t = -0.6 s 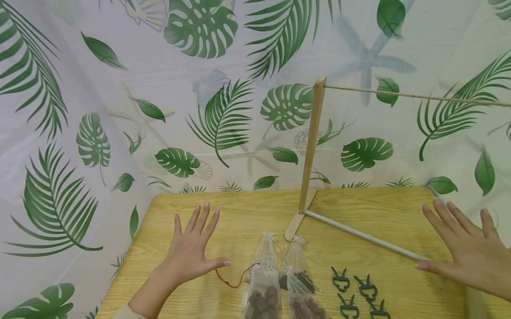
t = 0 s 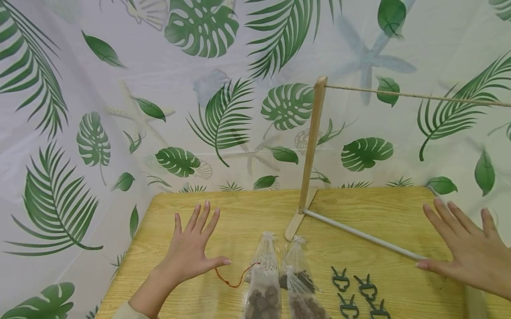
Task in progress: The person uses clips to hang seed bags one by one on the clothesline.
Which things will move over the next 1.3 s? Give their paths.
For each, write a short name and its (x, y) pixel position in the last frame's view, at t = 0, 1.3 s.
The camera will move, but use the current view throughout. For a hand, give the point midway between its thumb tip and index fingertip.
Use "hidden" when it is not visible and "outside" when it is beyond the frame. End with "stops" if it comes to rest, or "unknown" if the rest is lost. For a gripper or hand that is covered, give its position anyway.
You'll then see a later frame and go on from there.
left hand: (236, 227) (248, 221)
right hand: (413, 227) (431, 227)

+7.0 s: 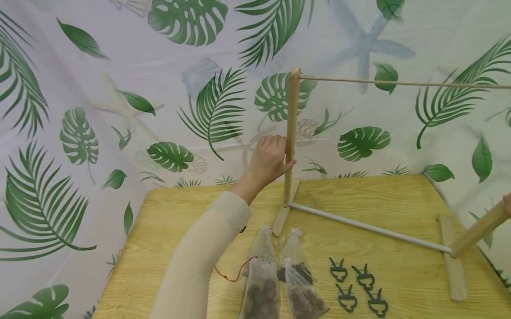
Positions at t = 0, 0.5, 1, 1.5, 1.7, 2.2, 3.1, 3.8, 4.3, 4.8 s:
wooden clothesline rack: (367, 227) (359, 224) (348, 222) (335, 220) (330, 220) (317, 221) (300, 222) stops
left hand: (295, 152) (286, 155) (274, 158) (262, 162) (255, 164) (241, 171) (221, 177) (225, 193) (246, 216) (267, 243)

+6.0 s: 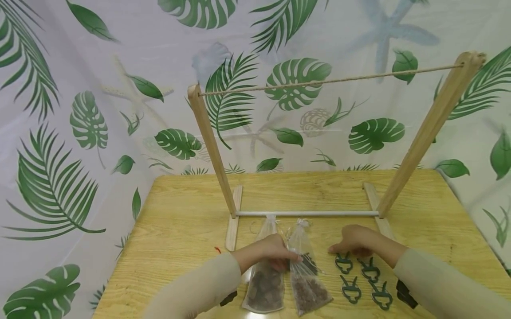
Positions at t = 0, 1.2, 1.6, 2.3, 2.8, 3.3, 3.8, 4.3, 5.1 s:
mesh bag of reddish-brown seeds: (308, 288) (310, 288) (310, 287) (311, 272) (316, 255) (326, 240) (335, 217) (341, 202) (367, 165)
dark green plastic clip: (344, 264) (347, 261) (343, 257) (332, 238) (337, 224) (351, 201) (363, 197) (375, 188) (401, 152)
left hand: (299, 253) (306, 257) (305, 256) (312, 253) (318, 238) (324, 225) (332, 202) (338, 185) (360, 149)
right hand: (339, 242) (339, 247) (337, 241) (328, 234) (334, 221) (349, 199) (361, 195) (372, 188) (405, 155)

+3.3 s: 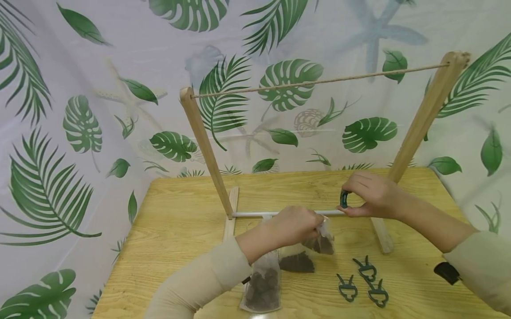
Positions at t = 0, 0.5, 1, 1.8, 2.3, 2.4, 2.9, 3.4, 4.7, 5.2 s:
mesh bag of reddish-brown seeds: (320, 238) (329, 216) (333, 201) (357, 163) (370, 144) (373, 139) (384, 125) (389, 118) (388, 121) (386, 122)
dark green plastic clip: (344, 199) (355, 195) (365, 186) (388, 150) (409, 106) (414, 94) (421, 57) (407, 74) (403, 83) (402, 83)
left hand: (319, 224) (326, 201) (332, 185) (352, 148) (366, 128) (368, 123) (379, 104) (384, 94) (376, 116) (348, 155)
right hand: (342, 198) (353, 194) (364, 186) (394, 153) (422, 107) (429, 93) (437, 48) (418, 64) (411, 87) (422, 113)

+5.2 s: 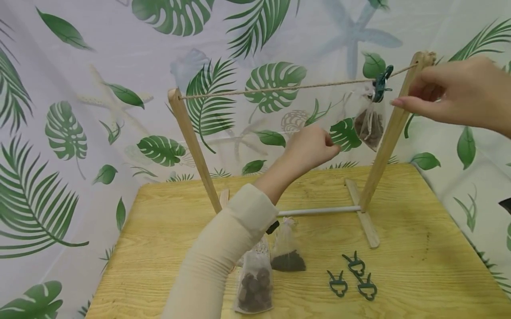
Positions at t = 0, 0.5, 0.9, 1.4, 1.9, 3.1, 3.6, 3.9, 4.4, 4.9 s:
dark green plastic clip: (355, 265) (355, 265) (355, 265) (355, 265) (355, 265) (355, 265) (356, 264) (360, 259) (359, 252) (346, 233)
left hand: (332, 154) (311, 183) (291, 208) (272, 228) (258, 246) (258, 255) (256, 254) (256, 253) (254, 252) (258, 252)
right hand: (398, 111) (392, 168) (379, 195) (368, 222) (357, 244) (346, 250) (351, 251) (353, 246) (351, 239) (345, 230)

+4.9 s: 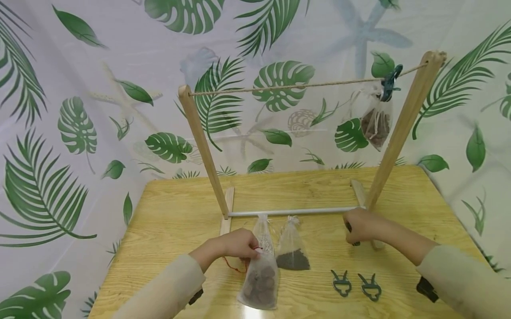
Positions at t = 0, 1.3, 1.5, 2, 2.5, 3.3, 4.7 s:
seed bag with red drawstring: (259, 280) (256, 258) (259, 252) (275, 228) (288, 206) (317, 158) (332, 121)
dark green plastic clip: (351, 232) (342, 210) (341, 205) (344, 194) (338, 179) (344, 134) (346, 60)
left hand: (263, 250) (261, 236) (263, 233) (277, 210) (289, 188) (313, 137) (325, 100)
right hand: (350, 230) (338, 212) (338, 207) (339, 195) (332, 182) (345, 136) (355, 68)

